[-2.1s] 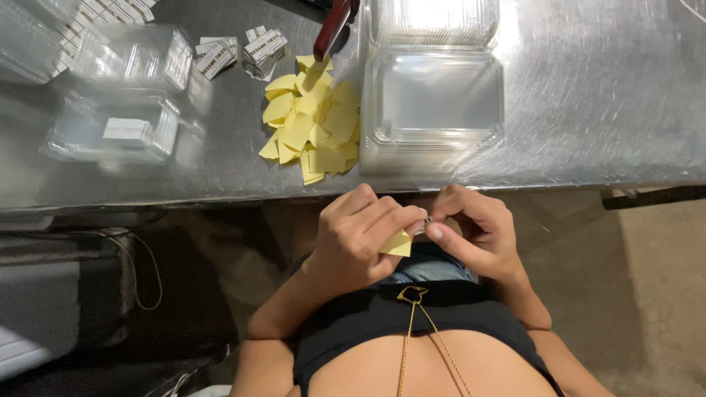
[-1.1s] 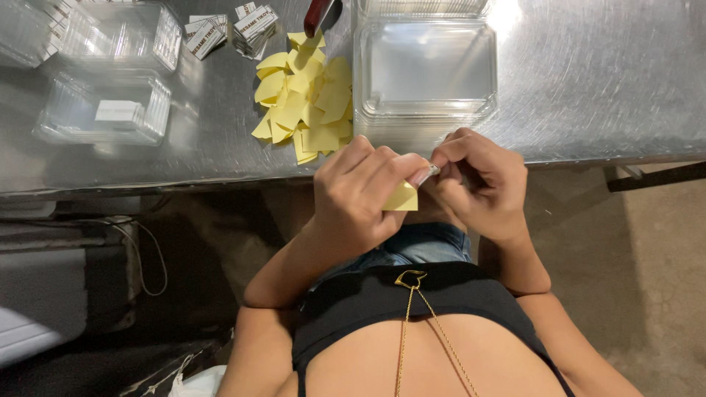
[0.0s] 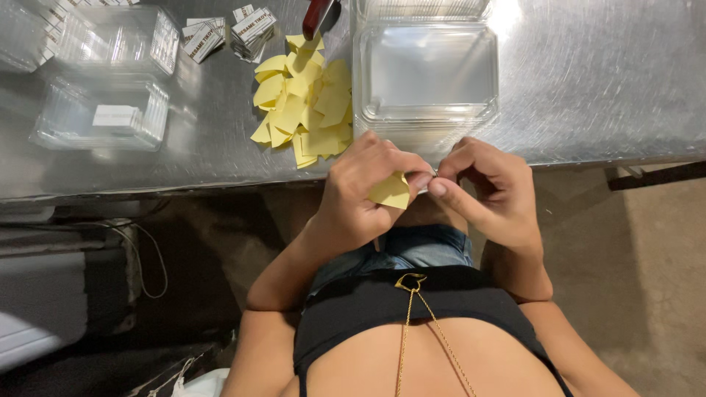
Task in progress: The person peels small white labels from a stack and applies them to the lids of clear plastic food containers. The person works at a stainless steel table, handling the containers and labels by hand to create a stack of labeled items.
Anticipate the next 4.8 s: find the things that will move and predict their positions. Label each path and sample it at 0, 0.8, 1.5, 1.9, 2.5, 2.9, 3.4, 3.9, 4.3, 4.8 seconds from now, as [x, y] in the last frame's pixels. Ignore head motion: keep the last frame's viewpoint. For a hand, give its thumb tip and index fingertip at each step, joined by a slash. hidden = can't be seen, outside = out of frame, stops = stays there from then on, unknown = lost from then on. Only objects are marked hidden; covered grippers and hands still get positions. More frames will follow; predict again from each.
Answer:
white Sesame Tikoy label: [426, 181] [465, 139] [474, 82] [451, 87] [449, 83] [449, 83] [446, 82] [442, 60] [442, 47] [452, 44]
clear plastic clamshell container: [426, 49] [426, 49] [426, 49] [426, 49] [426, 49] [426, 49] [426, 49] [437, 33] [439, 22] [444, 25]
bunch of yellow backing papers: [390, 192] [345, 124] [408, 104] [418, 91] [426, 83] [425, 81] [413, 73] [402, 59] [391, 43] [423, 39]
left hand: [422, 179]/[415, 170] [392, 139]/[375, 111] [462, 79]/[432, 75] [437, 66]/[417, 77] [438, 66]/[416, 69] [438, 66]/[413, 67] [449, 76]/[415, 29] [446, 108]/[424, 20] [447, 99]/[420, 13] [462, 118]/[432, 8]
right hand: [437, 186]/[447, 183] [491, 132]/[497, 150] [495, 78]/[499, 102] [473, 70]/[485, 96] [467, 68]/[484, 91] [463, 71]/[490, 95] [455, 74]/[507, 81] [524, 71]/[544, 72] [526, 107]/[532, 97] [523, 107]/[535, 104]

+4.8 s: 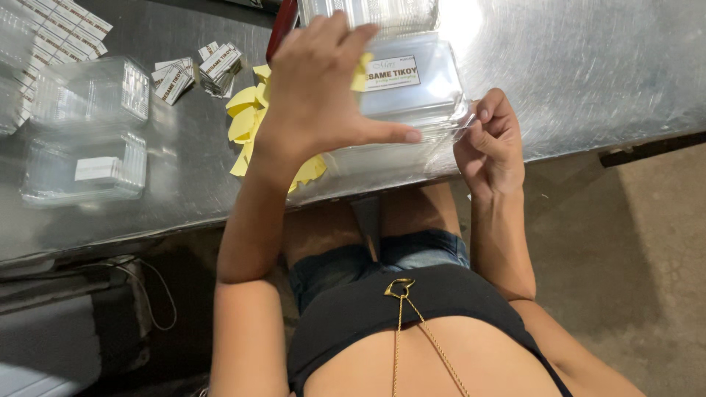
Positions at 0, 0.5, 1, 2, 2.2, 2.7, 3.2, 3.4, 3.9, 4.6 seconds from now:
clear plastic clamshell container: [386, 50] [385, 48] [382, 49] [383, 49] [382, 50] [386, 52] [383, 50] [373, 35] [194, 83] [54, 120]
bunch of yellow backing papers: [361, 73] [372, 54] [371, 55] [372, 57] [371, 58] [377, 63] [361, 59] [312, 28] [189, 96] [100, 144]
left hand: [411, 145]/[366, 40] [420, 124]/[381, 43] [420, 122]/[380, 43] [419, 123]/[383, 43] [419, 124]/[383, 45] [417, 125]/[387, 47] [412, 119]/[384, 41] [364, 85]/[361, 23] unknown
right hand: [474, 124]/[488, 117] [469, 121]/[485, 119] [467, 121]/[486, 117] [479, 123]/[482, 101] [475, 124]/[482, 102] [469, 125]/[481, 100] [463, 119]/[483, 105] [459, 127]/[484, 113] [464, 128]/[489, 122] [499, 122]/[512, 127]

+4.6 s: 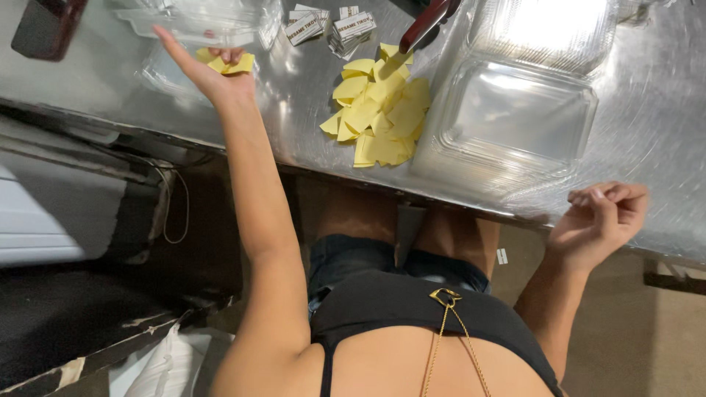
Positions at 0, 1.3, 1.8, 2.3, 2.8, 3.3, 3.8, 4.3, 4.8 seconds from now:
clear plastic clamshell container: [199, 24] [211, 47] stops
white Sesame Tikoy label: hidden hidden hidden hidden [359, 14] [483, 190] [492, 208] stops
bunch of yellow backing papers: [226, 62] [308, 29] [304, 25] [323, 22] [345, 4] [431, 177] [455, 216] [458, 227] [453, 218]
left hand: [154, 35]/[190, 26] [317, 37]/[304, 18] [316, 29]/[305, 9] [341, 24]/[331, 11] [364, 19]/[353, 14] [471, 173]/[464, 165] [494, 210]/[490, 192] [497, 208]/[496, 198] [493, 204]/[491, 195]
right hand: [598, 193]/[610, 202] [608, 198]/[621, 210] [607, 197]/[622, 208] [604, 196]/[619, 205] [607, 198]/[621, 207] [529, 208]/[527, 204] [507, 211]/[511, 214] [508, 209]/[512, 211] [510, 211]/[510, 204]

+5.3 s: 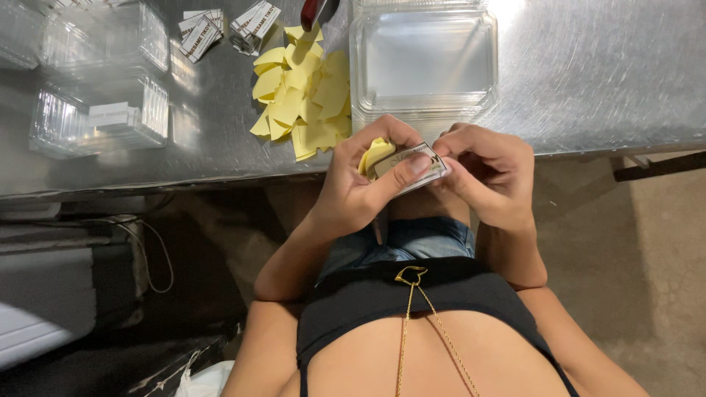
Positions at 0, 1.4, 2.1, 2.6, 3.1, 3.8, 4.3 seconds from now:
white Sesame Tikoy label: [413, 168] [461, 140] [440, 83] [441, 84] [439, 81] [433, 54] [434, 40]
clear plastic clamshell container: [425, 44] [425, 44] [425, 44] [425, 44] [425, 44] [440, 18] [441, 11]
bunch of yellow backing papers: [375, 157] [336, 101] [404, 101] [409, 98] [401, 79] [407, 45] [399, 30]
left hand: [422, 162]/[418, 155] [371, 109]/[367, 70] [427, 50]/[406, 61] [431, 52]/[409, 59] [429, 49]/[403, 32] [454, 100]/[425, 4] [459, 84]/[426, 3]
right hand: [441, 162]/[438, 158] [488, 124]/[494, 132] [460, 58]/[478, 80] [461, 60]/[478, 79] [461, 58]/[497, 86] [534, 72]/[538, 67] [525, 92]/[517, 87]

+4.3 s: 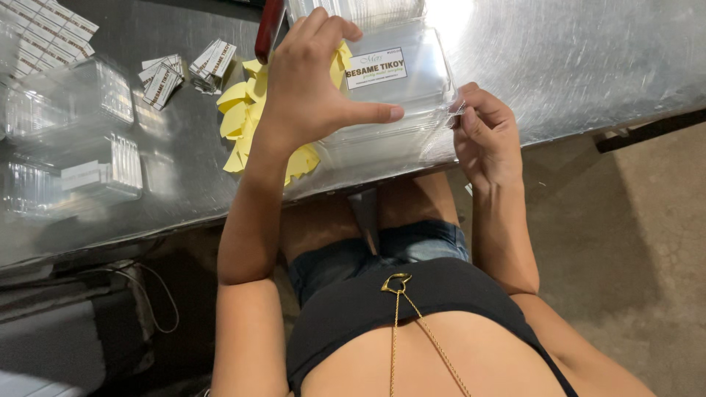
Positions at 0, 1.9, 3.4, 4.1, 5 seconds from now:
white Sesame Tikoy label: [375, 68] hidden [46, 187] stops
clear plastic clamshell container: [371, 46] [54, 142] [40, 153] stops
bunch of yellow backing papers: [340, 64] [51, 122] [178, 157] stops
left hand: [399, 115]/[354, 43] outside [223, 48]/[201, 45] [358, 224]/[361, 213] [349, 210]/[342, 202]
right hand: [466, 113]/[459, 107] [464, 110]/[469, 125] [484, 108]/[486, 125] [389, 214]/[389, 208] [376, 206]/[378, 193]

